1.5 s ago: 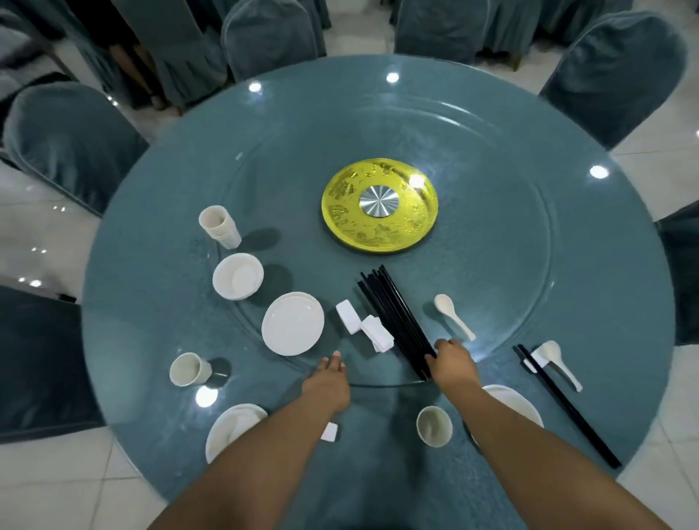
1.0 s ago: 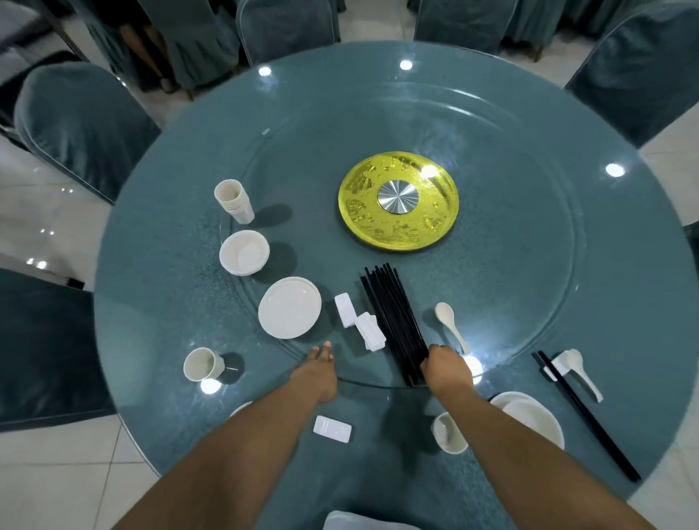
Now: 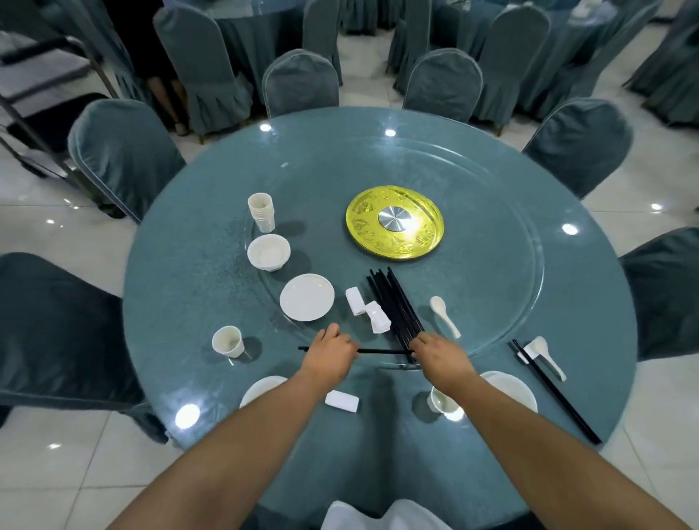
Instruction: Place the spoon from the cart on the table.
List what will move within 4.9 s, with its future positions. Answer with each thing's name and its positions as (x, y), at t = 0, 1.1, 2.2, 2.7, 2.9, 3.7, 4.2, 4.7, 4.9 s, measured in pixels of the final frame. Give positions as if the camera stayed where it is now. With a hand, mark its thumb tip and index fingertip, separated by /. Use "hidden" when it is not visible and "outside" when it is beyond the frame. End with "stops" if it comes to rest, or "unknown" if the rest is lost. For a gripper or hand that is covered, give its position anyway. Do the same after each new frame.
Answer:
pair of black chopsticks: (366, 351) (315, 415) (320, 424) (313, 441) stops
white ceramic spoon: (443, 315) (443, 315) (443, 315) (443, 315) (439, 312) (437, 317) (419, 305) (358, 386) (351, 409)
left hand: (351, 350)/(352, 348) (296, 454)/(298, 440) (313, 439)/(306, 432) (343, 355)/(341, 353) (359, 325)/(359, 329) (370, 304)/(373, 303) (350, 314)/(354, 314) (307, 365)/(310, 360) (300, 389)/(304, 384)
right hand: (418, 351)/(414, 349) (376, 405)/(381, 422) (392, 406)/(398, 420) (437, 340)/(436, 349) (449, 327)/(451, 334) (450, 323)/(454, 330) (424, 318)/(427, 324) (359, 405)/(362, 413) (352, 427)/(352, 436)

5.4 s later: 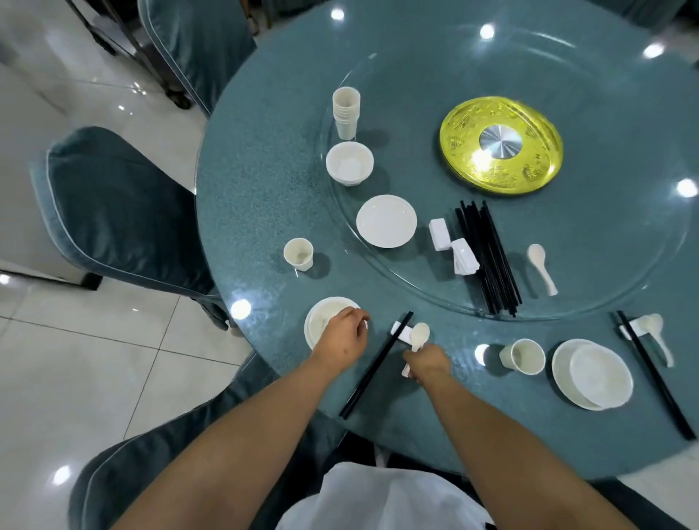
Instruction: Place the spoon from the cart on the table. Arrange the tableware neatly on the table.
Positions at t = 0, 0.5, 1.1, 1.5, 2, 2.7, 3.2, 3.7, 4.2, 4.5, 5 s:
teal covered chair: (175, 459) (175, 459) (175, 459) (175, 459) (175, 459) (175, 459) (175, 459) (175, 459) (175, 459) (175, 459) (210, 476)
left hand: (360, 320)/(365, 317) (350, 337)/(356, 332) (263, 485)/(266, 475) outside outside outside outside (24, 205)/(47, 206) (75, 342)/(107, 339) (69, 522)/(130, 462) (96, 523)/(146, 509)
right hand: (409, 356)/(411, 359) (413, 362)/(414, 372) (363, 450)/(360, 460) (210, 516)/outside (85, 494)/(83, 498) (41, 360)/(33, 370) (43, 253)/(46, 259) (92, 253)/(96, 262) (117, 421)/(117, 427) outside outside

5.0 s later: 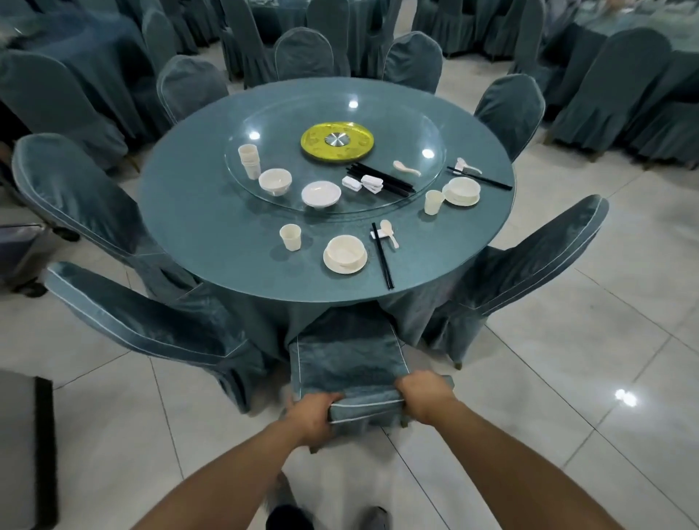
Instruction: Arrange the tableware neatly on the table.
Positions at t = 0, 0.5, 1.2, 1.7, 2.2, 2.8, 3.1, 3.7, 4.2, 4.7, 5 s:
teal covered chair: (358, 382) (379, 391) (377, 396) (377, 396) (377, 396) hidden hidden hidden hidden hidden hidden
small white cup: hidden hidden hidden hidden hidden (242, 150) (242, 150) (248, 149) (254, 156) (250, 145) (233, 132)
left hand: (326, 425)/(346, 398) (363, 438)/(384, 415) (341, 434)/(340, 414) (196, 340)/(204, 342) (166, 297)/(177, 299) (211, 209)/(217, 213) (229, 178)/(229, 184) (257, 147)/(245, 140) (256, 157)/(252, 151) (251, 144)/(248, 141) (238, 133)/(232, 127)
right hand: (414, 403)/(405, 398) (448, 426)/(445, 420) (375, 397)/(396, 411) (265, 318)/(265, 325) (234, 284)/(233, 289) (268, 198)/(270, 206) (276, 175)/(275, 177) (279, 156)/(278, 164) (287, 161)/(285, 165) (288, 161)/(284, 165) (275, 158)/(275, 163)

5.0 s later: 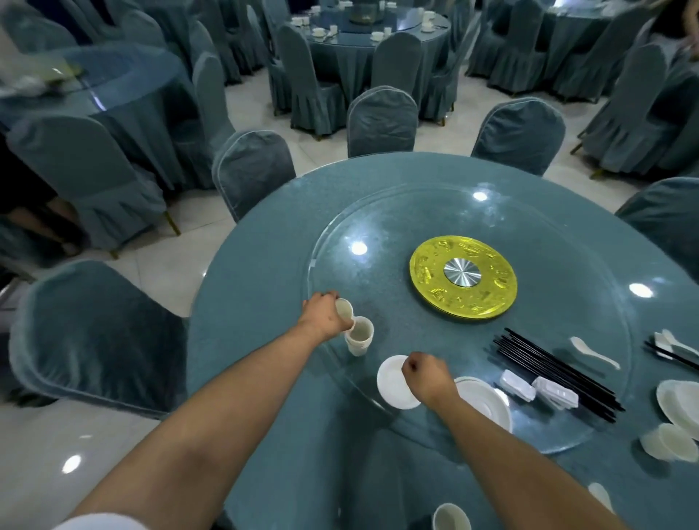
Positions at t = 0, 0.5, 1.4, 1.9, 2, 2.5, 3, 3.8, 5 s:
small white cup: (342, 313) (281, 350) (274, 367) (271, 375) stops
small white plate: (483, 404) (483, 404) (483, 404) (483, 404) (483, 404) (470, 409) (475, 407) (331, 446) (314, 476)
left hand: (353, 320)/(338, 298) (288, 357)/(273, 334) (302, 368)/(291, 345) (383, 366)/(376, 352) (404, 373)/(400, 360) (460, 405)/(452, 390) (454, 398)/(449, 389) (297, 447)/(297, 450) (346, 382)/(345, 385)
right hand: (413, 365)/(414, 377) (367, 375)/(371, 385) (392, 377)/(394, 389) (461, 394)/(463, 408) (481, 403)/(480, 416) (507, 421)/(504, 421) (513, 421)/(513, 428) (402, 432)/(408, 442) (425, 394)/(419, 406)

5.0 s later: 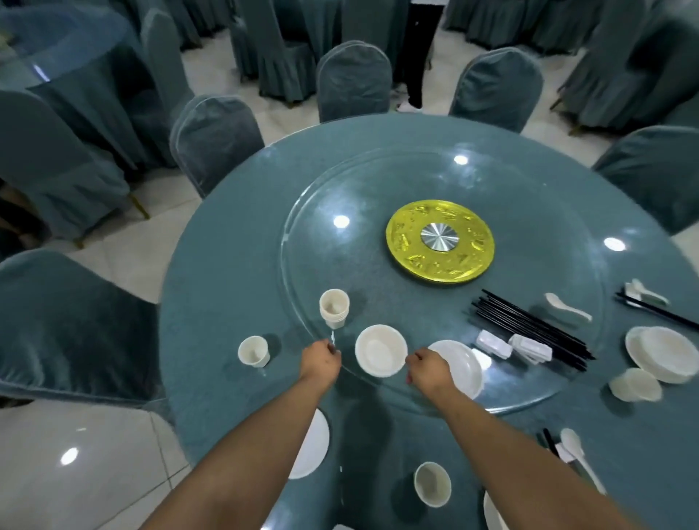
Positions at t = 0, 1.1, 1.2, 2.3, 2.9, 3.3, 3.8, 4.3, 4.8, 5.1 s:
small white bowl: (381, 350) (389, 349) (388, 348) (299, 428) (303, 437) (300, 430) stops
left hand: (336, 351)/(335, 354) (360, 336)/(362, 334) (361, 335)/(362, 332) (274, 443)/(271, 441) (275, 429)/(277, 430) (348, 434)/(351, 439) (421, 469)/(426, 473) (424, 469)/(432, 467) (445, 378)/(444, 386) (453, 344)/(453, 356)
right hand: (415, 359)/(409, 371) (448, 370)/(439, 377) (452, 369)/(441, 376) (384, 414)/(381, 425) (394, 419)/(401, 426) (441, 435)/(442, 441) (467, 480)/(464, 482) (503, 487)/(495, 488) (522, 403)/(512, 409) (519, 360)/(513, 352)

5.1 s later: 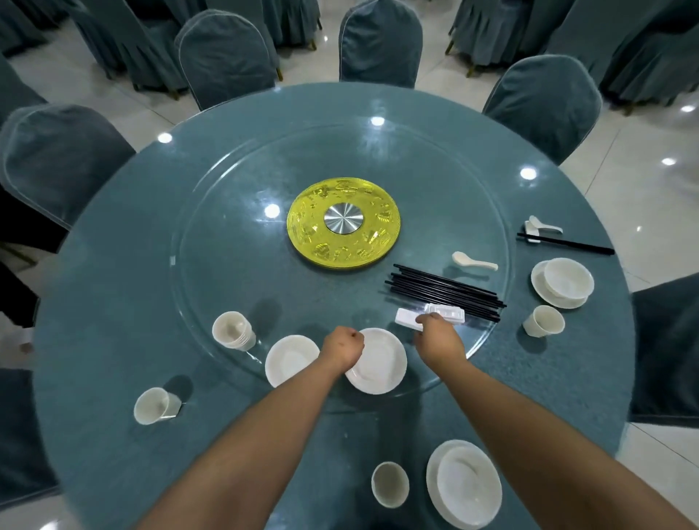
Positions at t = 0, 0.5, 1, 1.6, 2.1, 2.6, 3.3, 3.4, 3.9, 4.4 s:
white chopstick rest: (410, 318) (405, 315) (382, 327) (312, 436) (315, 442) (317, 440) (326, 441) stops
left hand: (356, 336)/(361, 348) (360, 318)/(367, 330) (355, 348)/(365, 356) (287, 447)/(298, 450) (291, 447)/(299, 436) (291, 437)/(301, 426) (327, 420)/(329, 406) (330, 418)/(331, 400) (314, 414)/(320, 393) (297, 412)/(302, 409)
right hand: (422, 332)/(418, 324) (419, 326)/(415, 317) (374, 341)/(381, 317) (317, 431)/(317, 443) (328, 437)/(330, 446) (331, 431)/(329, 439) (383, 395)/(384, 405) (403, 393)/(403, 405) (417, 397)/(421, 410) (406, 395)/(409, 403)

